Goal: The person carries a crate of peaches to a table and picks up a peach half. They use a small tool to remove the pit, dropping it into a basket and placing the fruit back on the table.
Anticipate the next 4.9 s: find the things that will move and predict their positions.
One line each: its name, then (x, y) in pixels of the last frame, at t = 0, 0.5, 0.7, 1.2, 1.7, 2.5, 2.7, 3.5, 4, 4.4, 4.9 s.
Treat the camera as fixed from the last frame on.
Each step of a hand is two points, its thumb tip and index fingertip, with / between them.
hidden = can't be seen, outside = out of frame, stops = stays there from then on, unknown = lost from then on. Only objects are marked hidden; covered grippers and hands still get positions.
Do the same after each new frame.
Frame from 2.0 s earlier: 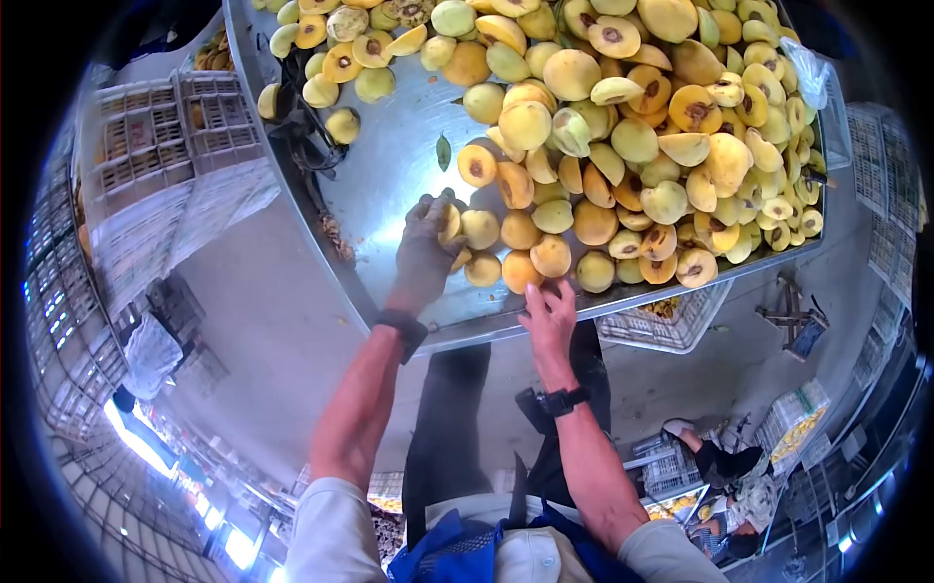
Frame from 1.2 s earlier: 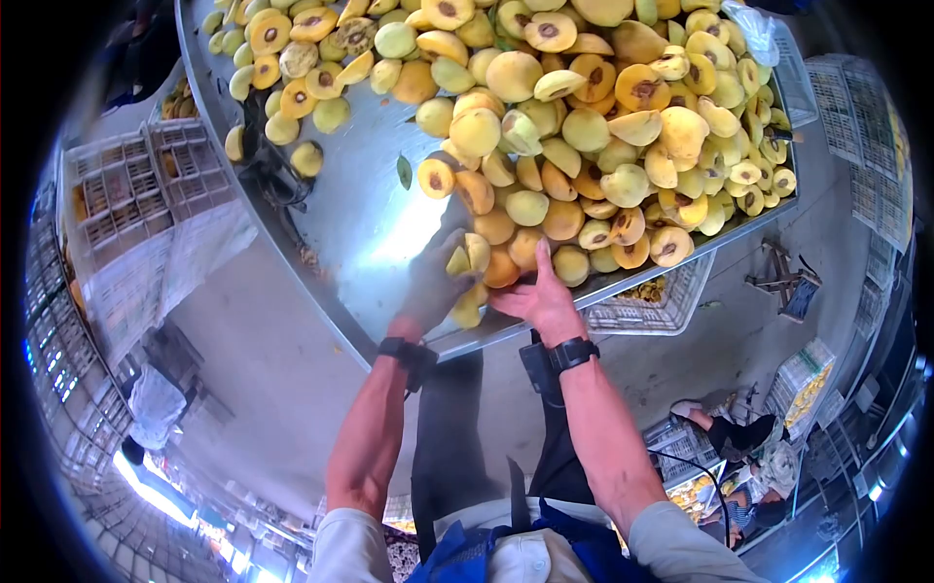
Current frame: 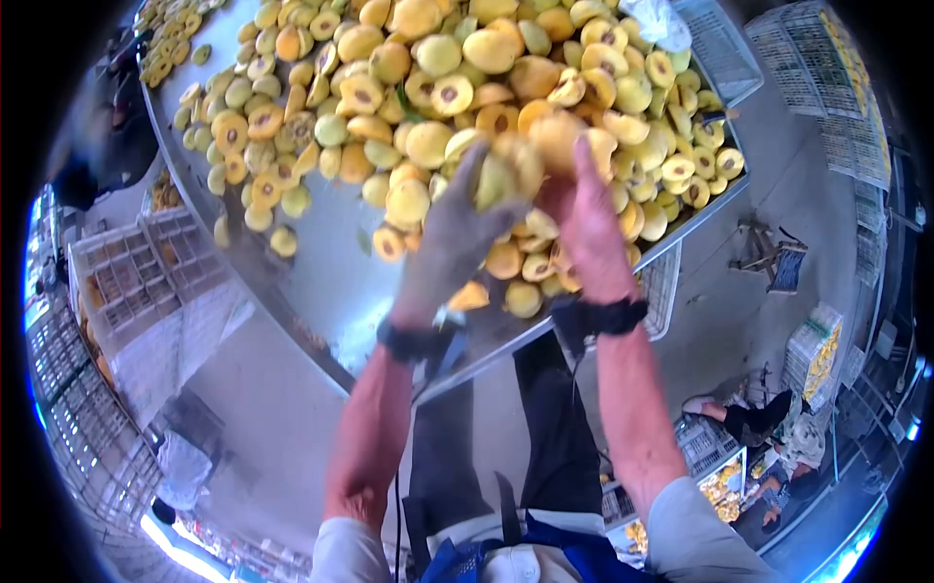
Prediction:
second bunch of peach halves: hidden (457, 311) (453, 314) (447, 307) (450, 311) (637, 203) (690, 181) hidden hidden hidden hidden
third bunch of peach halves: hidden hidden hidden hidden hidden hidden hidden (422, 251) (430, 254) (440, 277) (445, 295)
left hand: (514, 215)/(481, 153) (449, 349)/(425, 319) (443, 341)/(428, 319) (434, 316)/(419, 270) (441, 324)/(427, 275) (611, 237)/(613, 167) (673, 217)/(676, 155) (392, 260)/(360, 229) (424, 225)/(407, 202) (434, 277)/(409, 244) (436, 307)/(415, 274)
right hand: (575, 156)/(547, 150) (458, 292)/(483, 271) (446, 294)/(471, 279) (441, 299)/(452, 285) (443, 313)/(462, 286) (645, 220)/(652, 187) (699, 187)/(705, 169) (537, 294)/(542, 275) (444, 249)/(466, 237) (446, 278)/(463, 258) (449, 303)/(468, 271)

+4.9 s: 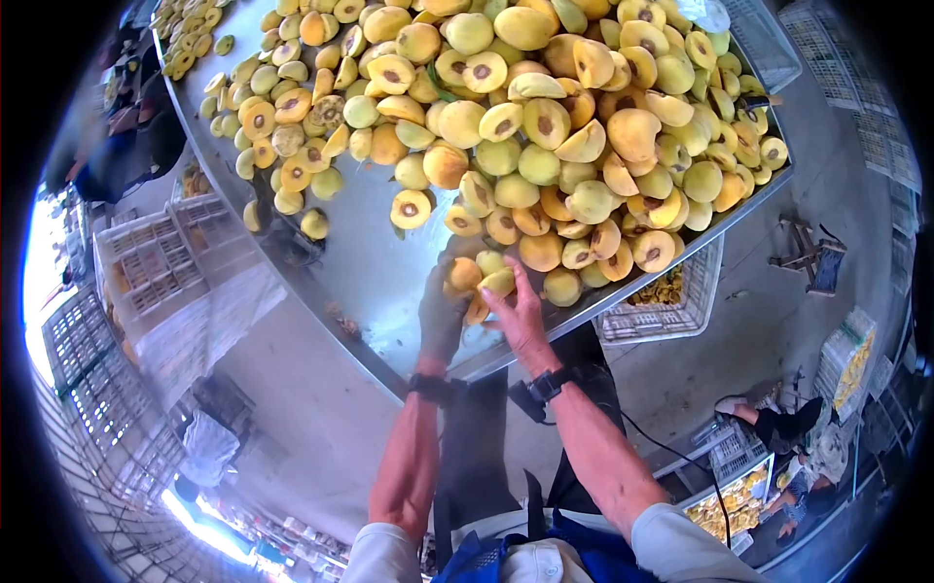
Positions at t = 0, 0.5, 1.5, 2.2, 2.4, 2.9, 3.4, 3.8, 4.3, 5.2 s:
third bunch of peach halves: (480, 281) (532, 274) hidden hidden hidden hidden hidden hidden hidden hidden
fourth bunch of peach halves: hidden hidden (410, 212) (432, 246) (463, 284) (534, 307) (573, 285) (597, 62) hidden hidden
left hand: (470, 293)/(449, 259) (519, 291)/(511, 243) (432, 262)/(414, 235) (436, 243)/(424, 234) (468, 288)/(459, 273) (519, 316)/(516, 290) (554, 283)/(553, 247) (568, 80)/(537, 44) (552, 335)/(548, 314) (571, 323)/(573, 310)
right hand: (484, 289)/(505, 257) (540, 294)/(571, 245) (740, 150)/(756, 143) (514, 309)/(519, 295) (546, 302)/(558, 287) (546, 301)/(562, 289) (586, 282)/(594, 273) (651, 91)/(656, 68) (683, 244)/(683, 251) (680, 236)/(680, 245)

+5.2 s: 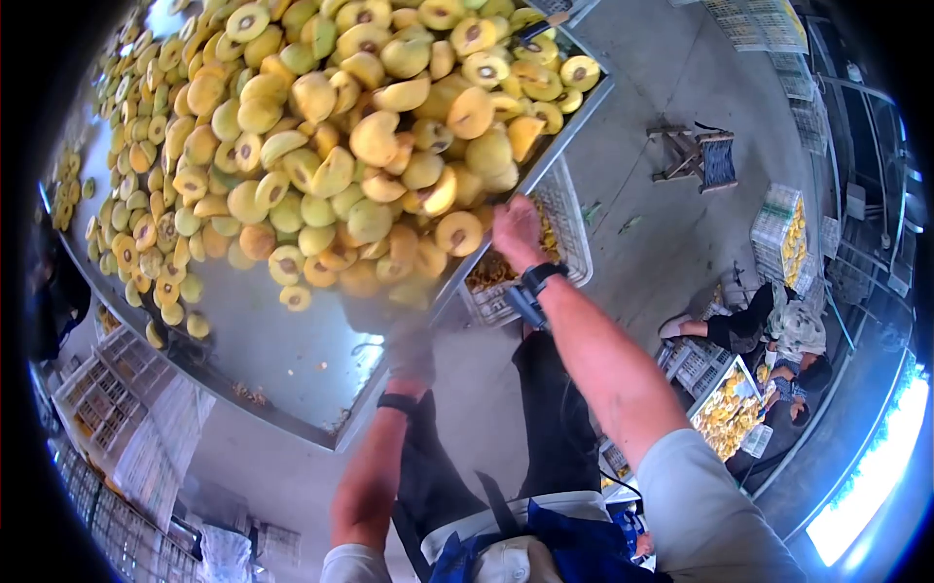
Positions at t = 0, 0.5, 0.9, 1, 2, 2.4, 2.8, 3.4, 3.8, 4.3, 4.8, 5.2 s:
wooden folding stool: (695, 157) (695, 157) (695, 157) (695, 157) (695, 157) (695, 157) (695, 157) (695, 157) (702, 156) (694, 143) (667, 127) (670, 117)
left hand: (423, 330)/(420, 317) (419, 330)/(413, 313) (421, 331)/(418, 317) (421, 326)/(415, 314) (493, 220)/(485, 223) (474, 228)/(472, 227) (482, 231)/(480, 232) (517, 206)/(505, 210) (504, 197)/(490, 187) (513, 194)/(494, 191) (528, 179)/(510, 180) (532, 174)/(518, 179)
right hand: (495, 203)/(502, 212) (492, 201)/(492, 210) (490, 209)/(497, 214) (494, 204)/(499, 215) (619, 144)/(625, 153) (696, 178)/(703, 187) (707, 205)/(713, 211) (712, 180)/(715, 190) (699, 136)/(699, 150) (686, 130)/(687, 137) (659, 162)/(668, 169) (657, 147)/(666, 149)

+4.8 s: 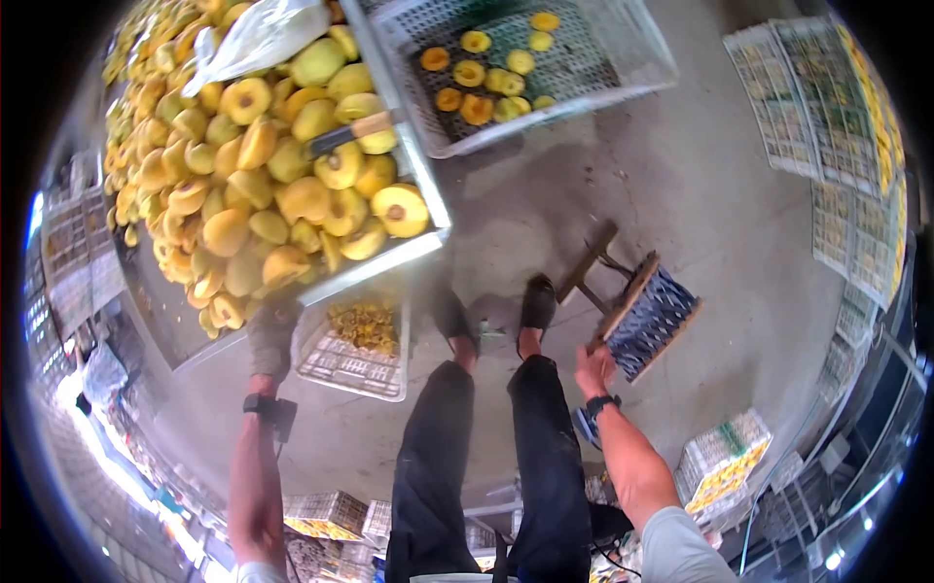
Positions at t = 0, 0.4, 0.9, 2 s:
wooden folding stool: (630, 303) (622, 301) (547, 356) hidden
right hand: (579, 339)/(589, 352) (580, 325)/(593, 333) (440, 115)/(449, 126) (427, 127)/(428, 123)

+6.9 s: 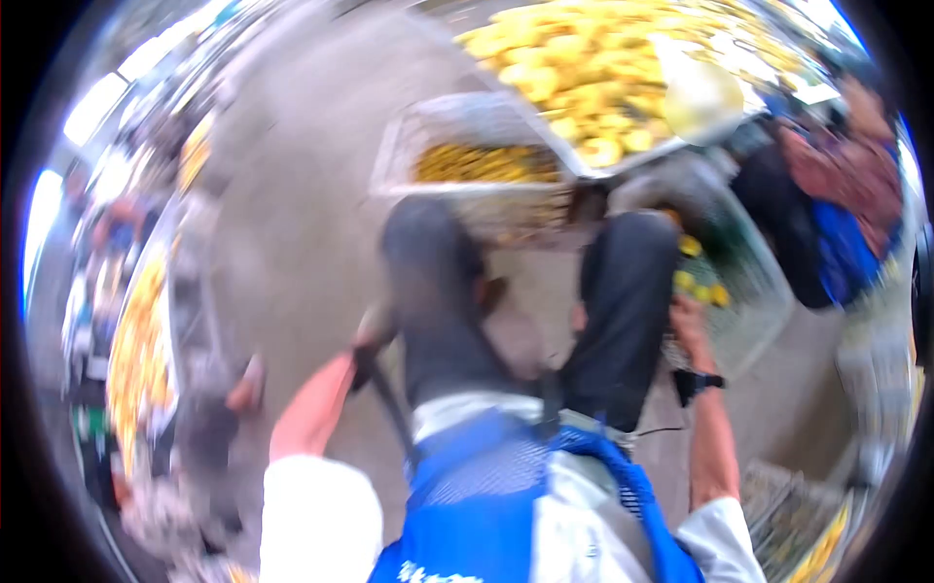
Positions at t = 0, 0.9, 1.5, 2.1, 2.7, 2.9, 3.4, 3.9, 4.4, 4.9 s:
small dark-handled pitting tool: hidden (629, 109) (629, 109) (629, 109) (647, 109) (673, 92) (649, 102) (634, 103) (669, 128) (660, 119)
left hand: (400, 309)/(404, 300) (323, 203)/(330, 201) (347, 139)/(353, 135) (438, 68)/(450, 60) (512, 156)/(508, 157) (513, 182)/(502, 171) (505, 191)/(504, 190) (517, 210)/(515, 213) (539, 179)/(541, 178) (499, 182)/(490, 183)
right hand: (670, 299)/(671, 308) (655, 278)/(672, 289) (643, 286)/(655, 296) (661, 130)/(670, 131) (657, 122)/(665, 120) (674, 109)/(679, 108) (633, 111)/(650, 120) (619, 116)/(634, 116) (662, 144)/(675, 149) (649, 134)/(662, 138)

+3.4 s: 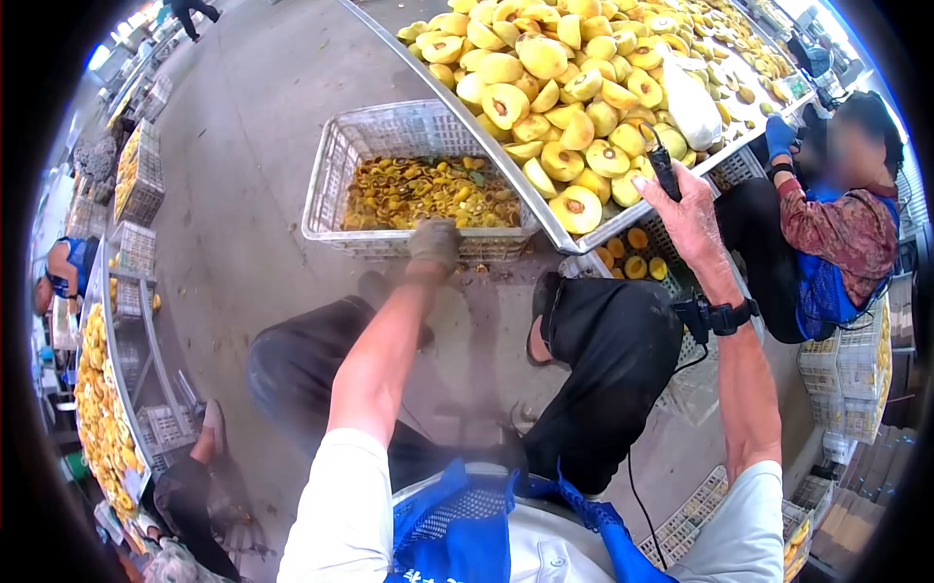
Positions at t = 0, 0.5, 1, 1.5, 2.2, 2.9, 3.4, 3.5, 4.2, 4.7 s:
white crate of peach pits and scraps: (420, 187) (423, 199) (417, 182) (421, 180) (440, 213) (429, 212) stops
small dark-handled pitting tool: (663, 168) (654, 187) (684, 210) (678, 203) (640, 179) (566, 172) (530, 171) (533, 172) (536, 170) (539, 164)
left hand: (454, 234)/(452, 229) (469, 260)/(466, 261) (493, 212)/(496, 210) (445, 220)/(435, 221) (486, 269)/(479, 265) (459, 211)/(468, 203) (444, 208)/(457, 211) (445, 207)/(458, 212) (464, 221)/(476, 220) (472, 230)/(482, 227)
right hand: (639, 176)/(657, 185) (626, 196)/(643, 193) (666, 219)/(681, 226) (656, 213)/(670, 218) (611, 190)/(628, 183) (562, 193)/(576, 187) (545, 184)/(529, 154) (544, 185)/(536, 158) (541, 183)/(544, 164) (544, 182)/(553, 165)

